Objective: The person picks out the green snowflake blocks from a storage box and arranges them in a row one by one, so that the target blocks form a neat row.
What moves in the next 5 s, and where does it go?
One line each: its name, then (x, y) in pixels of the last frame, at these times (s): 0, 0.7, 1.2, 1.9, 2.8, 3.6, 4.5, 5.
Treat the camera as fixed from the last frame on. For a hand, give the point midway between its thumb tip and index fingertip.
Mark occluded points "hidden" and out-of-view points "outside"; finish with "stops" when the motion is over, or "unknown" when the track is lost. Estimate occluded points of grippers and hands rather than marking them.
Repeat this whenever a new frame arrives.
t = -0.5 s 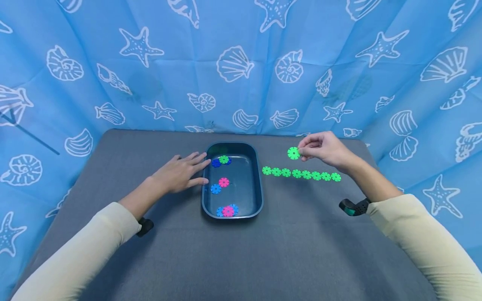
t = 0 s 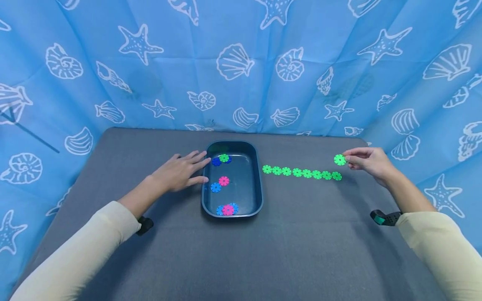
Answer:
green snowflake block: (340, 160) (348, 176) stops
green snowflake block: (224, 158) (224, 158) (224, 158) (224, 158) (224, 158) (221, 158) (212, 161) (211, 162)
right hand: (348, 157) (357, 175) (357, 175) (339, 147) (246, 144) (228, 153) (219, 159) (216, 163)

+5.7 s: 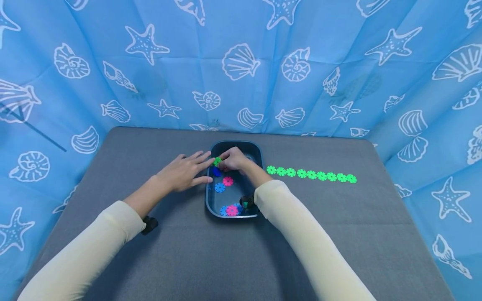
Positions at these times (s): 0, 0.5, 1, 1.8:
green snowflake block: (218, 161) (227, 156) (266, 153) (341, 166)
right hand: (222, 163) (235, 154) (275, 149) (351, 162)

